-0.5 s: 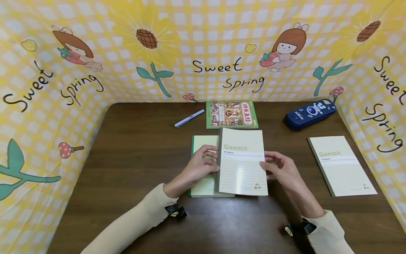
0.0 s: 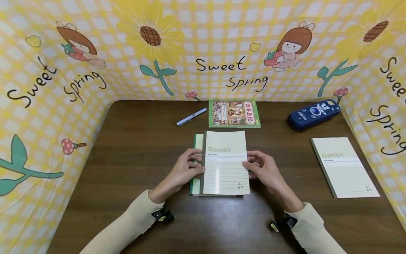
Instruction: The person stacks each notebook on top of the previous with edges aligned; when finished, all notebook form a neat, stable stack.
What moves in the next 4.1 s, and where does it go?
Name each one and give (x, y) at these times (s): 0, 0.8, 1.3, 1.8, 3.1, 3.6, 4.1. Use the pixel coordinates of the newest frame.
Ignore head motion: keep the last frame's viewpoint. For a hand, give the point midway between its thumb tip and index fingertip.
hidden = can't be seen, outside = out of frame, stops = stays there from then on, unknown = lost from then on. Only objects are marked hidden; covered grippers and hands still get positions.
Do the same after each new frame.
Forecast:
cream Gambit notebook: (225, 162) (214, 162) stops
left hand: (198, 160) (188, 159) (188, 158) (188, 158) (228, 159) (264, 169) (302, 181)
right hand: (236, 158) (226, 159) (225, 162) (225, 162) (266, 167) (288, 170) (323, 172)

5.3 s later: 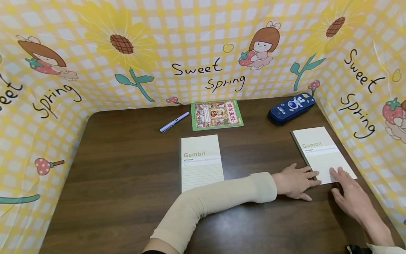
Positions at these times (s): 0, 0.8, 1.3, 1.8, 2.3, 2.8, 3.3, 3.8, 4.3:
cream Gambit notebook: (322, 154) (299, 157) (284, 159) (271, 162) (271, 163) (273, 163) (272, 163) (274, 167) (274, 166)
left hand: (309, 191) (283, 197) (267, 202) (253, 205) (263, 190) (252, 156) (248, 156) (248, 159) (248, 159)
right hand: (323, 176) (298, 179) (279, 186) (266, 191) (270, 184) (281, 161) (284, 159) (282, 166) (282, 165)

